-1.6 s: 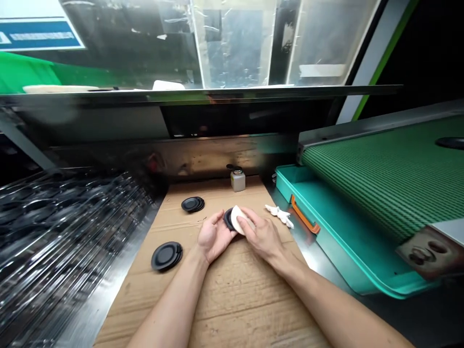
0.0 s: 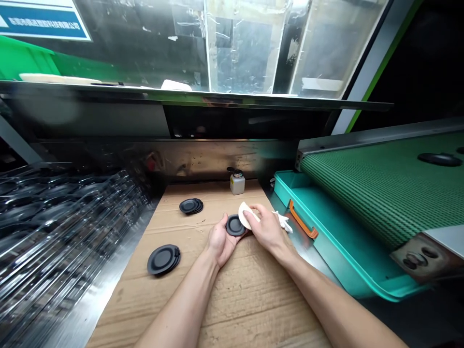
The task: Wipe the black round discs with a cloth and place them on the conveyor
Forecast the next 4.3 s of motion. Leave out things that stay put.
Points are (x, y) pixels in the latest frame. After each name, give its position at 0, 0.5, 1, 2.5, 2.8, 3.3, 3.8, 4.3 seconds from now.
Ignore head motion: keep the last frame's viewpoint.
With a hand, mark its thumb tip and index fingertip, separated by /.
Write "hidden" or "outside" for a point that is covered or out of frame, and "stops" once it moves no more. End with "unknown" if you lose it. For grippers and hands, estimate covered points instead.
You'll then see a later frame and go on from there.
white round wiping pad: (246, 215) (243, 239) (251, 220) (244, 213) (242, 215) (245, 212) (255, 210) (247, 241)
right hand: (247, 215)/(246, 210) (243, 231)/(238, 230) (247, 222)/(243, 219) (241, 220)/(242, 208) (242, 217)/(244, 205) (245, 218)/(247, 208) (259, 208)/(255, 203) (245, 228)/(242, 231)

